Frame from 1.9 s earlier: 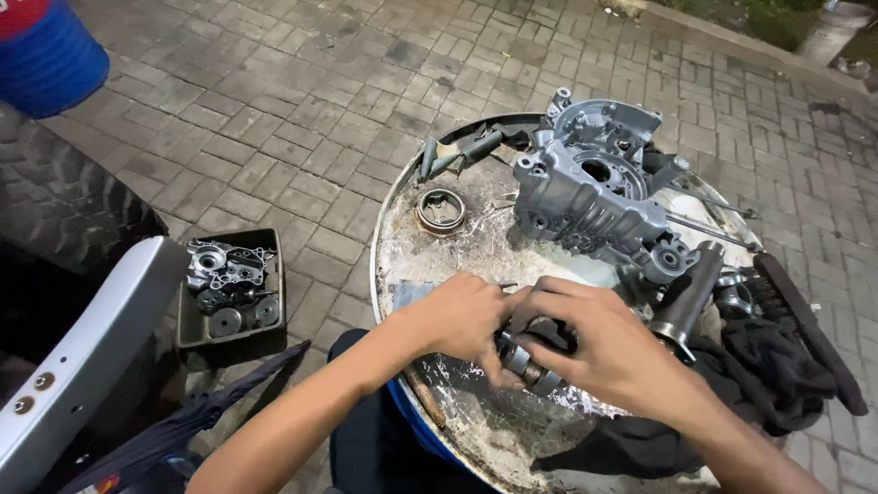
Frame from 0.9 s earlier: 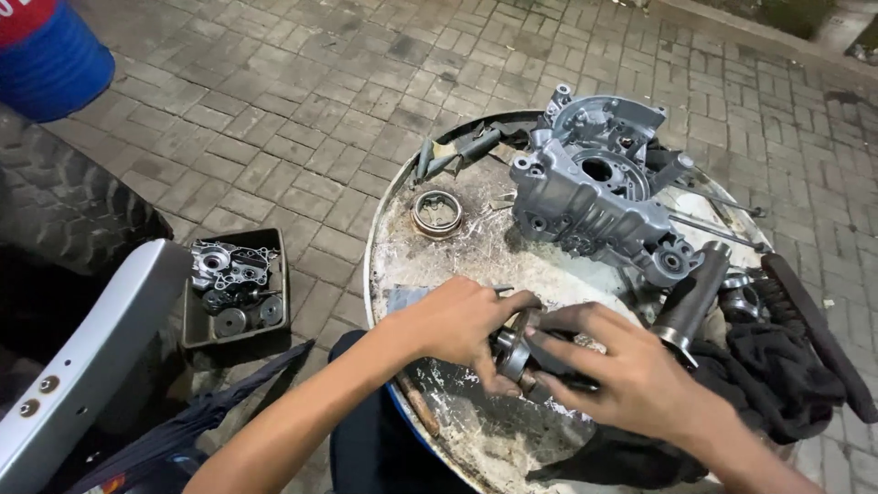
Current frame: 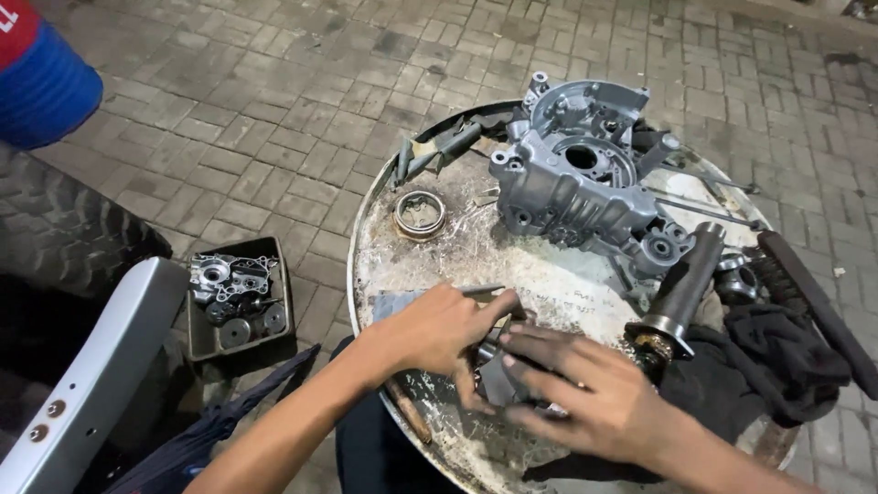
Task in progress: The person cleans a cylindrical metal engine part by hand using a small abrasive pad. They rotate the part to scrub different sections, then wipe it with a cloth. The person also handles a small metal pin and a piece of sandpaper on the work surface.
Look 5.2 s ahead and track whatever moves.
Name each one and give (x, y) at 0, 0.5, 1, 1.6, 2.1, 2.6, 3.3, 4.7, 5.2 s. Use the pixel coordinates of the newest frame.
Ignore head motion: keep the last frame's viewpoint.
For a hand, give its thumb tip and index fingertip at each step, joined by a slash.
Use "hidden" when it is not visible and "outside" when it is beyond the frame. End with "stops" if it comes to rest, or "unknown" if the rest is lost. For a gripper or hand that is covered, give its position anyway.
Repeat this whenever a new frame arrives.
steel crankshaft: (502, 375) (516, 374) (516, 361) (507, 374) (521, 368) (514, 358) (522, 369) (509, 376) (522, 371)
small dark abrasive pad: (499, 380) (514, 332) (498, 379) (504, 362) (527, 323) hidden hidden (508, 356) (508, 359)
left hand: (480, 406)/(509, 301) (487, 406)/(513, 301) (485, 408)/(510, 307) (483, 410)/(506, 303) (487, 410)/(510, 305) (490, 402)/(506, 317) (489, 409)/(517, 298) (482, 425)/(514, 299) (485, 405)/(515, 301)
right hand: (505, 415)/(513, 373) (528, 358)/(521, 338) (522, 415)/(504, 397) (532, 382)/(508, 373) (542, 337)/(530, 322) (516, 410)/(494, 401) (540, 331)/(519, 334) (520, 369)/(495, 369) (532, 330)/(514, 336)

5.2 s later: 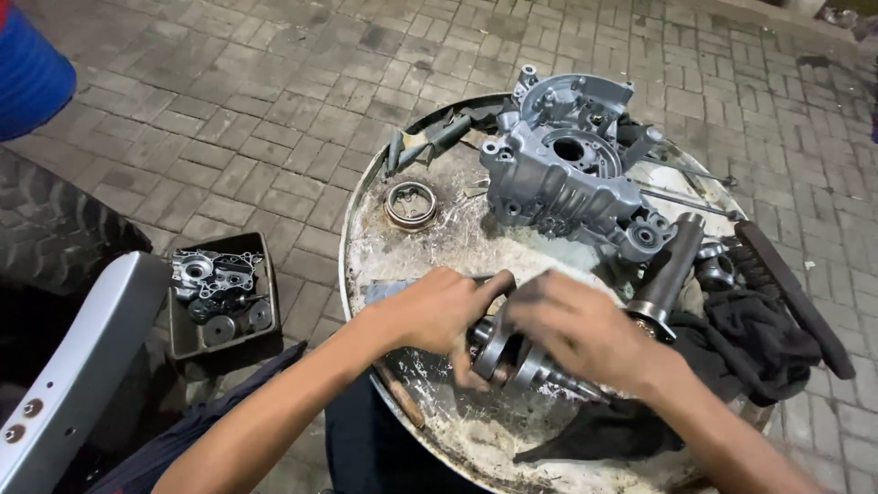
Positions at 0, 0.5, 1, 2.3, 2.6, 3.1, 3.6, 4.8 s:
small dark abrasive pad: (499, 341) (499, 343) (500, 346) (504, 346) (560, 261) (527, 306) (510, 339) (516, 328)
left hand: (477, 388)/(505, 288) (492, 383)/(508, 278) (479, 401)/(503, 292) (472, 402)/(502, 288) (474, 403)/(500, 290) (500, 393)/(498, 290) (500, 400)/(503, 293) (482, 400)/(512, 296)
right hand: (523, 313)/(505, 319) (513, 355)/(487, 347) (510, 384)/(484, 374) (521, 373)/(497, 373) (571, 260)/(560, 255) (531, 306)/(536, 286) (521, 352)/(514, 345) (548, 336)/(517, 328)

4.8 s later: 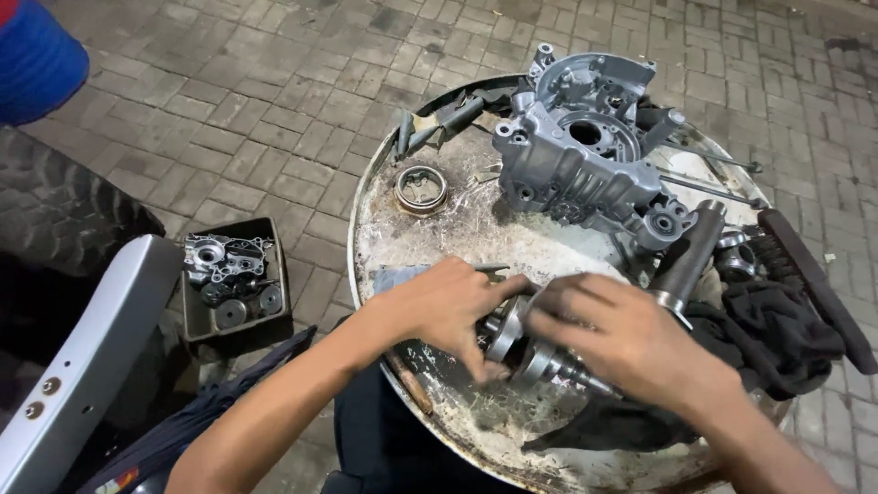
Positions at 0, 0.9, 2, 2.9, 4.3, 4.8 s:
small dark abrasive pad: (528, 317) hidden hidden hidden (506, 334) (519, 320)
left hand: (492, 389)/(524, 285) (486, 390)/(519, 288) (493, 385)/(521, 287) (513, 374)/(530, 280) (503, 382)/(528, 277) (504, 384)/(528, 278)
right hand: (561, 325)/(529, 318) (514, 332)/(530, 323) (527, 344)/(510, 338) (526, 327)/(515, 316) (523, 339)/(504, 336) (534, 332)/(514, 329)

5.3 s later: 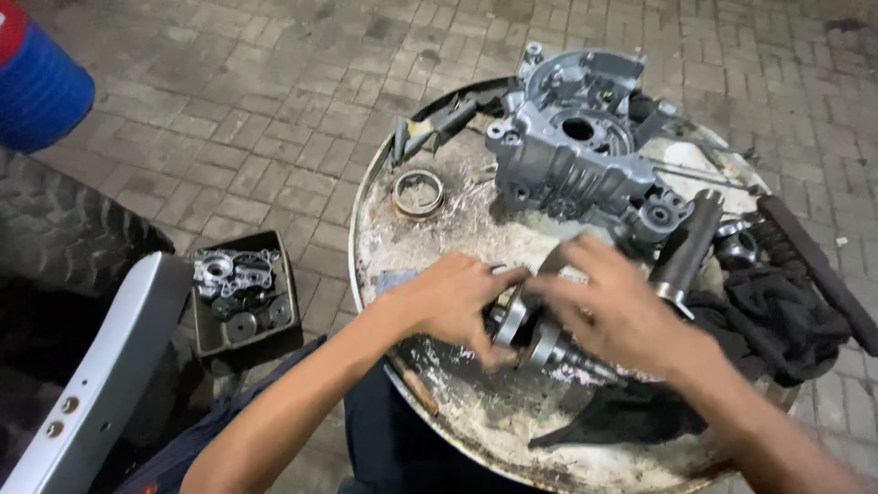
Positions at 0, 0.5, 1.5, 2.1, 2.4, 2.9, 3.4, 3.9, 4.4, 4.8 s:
steel crankshaft: (530, 331) (530, 330) (530, 336) (524, 348) (523, 350) (526, 339) (525, 342) (523, 340) (530, 334) (531, 338)
small dark abrasive pad: (522, 307) (525, 296) (596, 254) (555, 287) (538, 320) (538, 308) (533, 325) (539, 309) (545, 293) (545, 304)
left hand: (512, 377)/(523, 278) (519, 362)/(528, 269) (506, 390)/(518, 286) (487, 405)/(509, 300) (485, 395)/(513, 296) (509, 370)/(508, 302) (506, 389)/(518, 298) (508, 387)/(518, 288) (510, 380)/(509, 298) (511, 385)/(518, 287)
right hand: (550, 289)/(524, 285) (544, 301)/(525, 286) (597, 266)/(595, 255) (571, 289)/(558, 292) (556, 335)/(543, 329) (554, 322)/(541, 312) (532, 340)/(536, 327) (555, 346)/(525, 335) (563, 300)/(555, 284) (555, 315)/(549, 301)

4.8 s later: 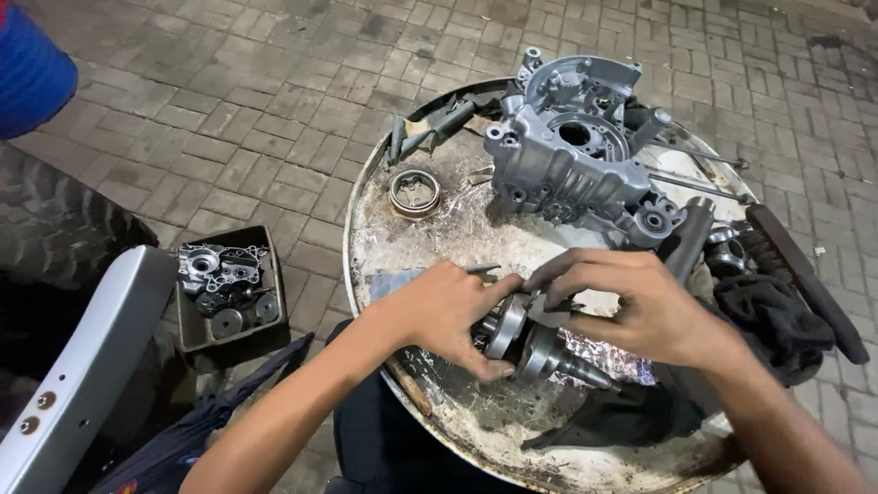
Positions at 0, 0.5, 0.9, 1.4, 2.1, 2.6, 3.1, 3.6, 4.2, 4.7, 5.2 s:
small dark abrasive pad: (540, 307) (541, 286) (542, 291) (548, 322) (538, 320) (541, 308) (541, 324) (534, 306) (536, 303) (535, 307) (541, 315)
left hand: (505, 388)/(511, 289) (504, 381)/(503, 292) (531, 381)/(496, 294) (538, 385)/(495, 284) (536, 379)/(497, 286) (532, 393)/(502, 283) (535, 375)/(502, 279) (541, 395)/(493, 296) (540, 387)/(490, 290) (542, 384)/(494, 291) (536, 378)/(502, 285)
right hand: (551, 318)/(545, 304) (567, 301)/(554, 283) (548, 302)/(533, 291) (533, 337)/(523, 319) (533, 311)/(526, 304) (522, 307)/(523, 299) (524, 335)/(514, 304) (527, 311)/(512, 302) (526, 308)/(514, 299) (526, 318)/(516, 302) (518, 319)/(519, 310)

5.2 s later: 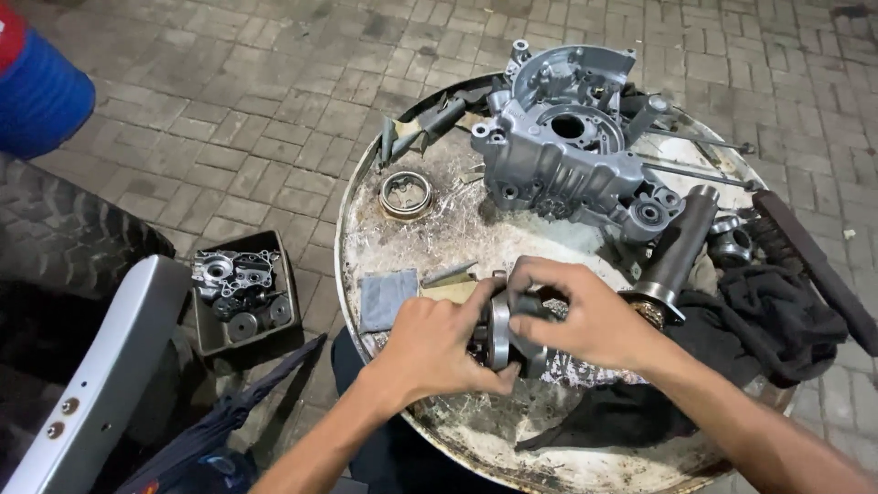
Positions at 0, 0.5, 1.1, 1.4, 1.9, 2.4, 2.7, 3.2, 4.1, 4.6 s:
small dark abrasive pad: (530, 316) (527, 278) (543, 314) (543, 313) (533, 317) (532, 328) (531, 312) (534, 314) (532, 308) (532, 317)
left hand: (524, 380)/(494, 285) (519, 369)/(496, 281) (524, 386)/(491, 294) (521, 373)/(495, 292) (524, 395)/(487, 295) (520, 405)/(492, 286) (513, 409)/(490, 292) (515, 405)/(488, 287) (519, 371)/(492, 284) (523, 391)/(491, 301)
right hand: (505, 320)/(509, 311) (512, 290)/(516, 291) (519, 323)/(522, 320) (529, 327)/(524, 325) (515, 320)/(518, 310) (517, 339)/(520, 333) (512, 322)/(516, 323) (516, 318)/(528, 322) (511, 310)/(531, 311) (511, 320)/(524, 323)

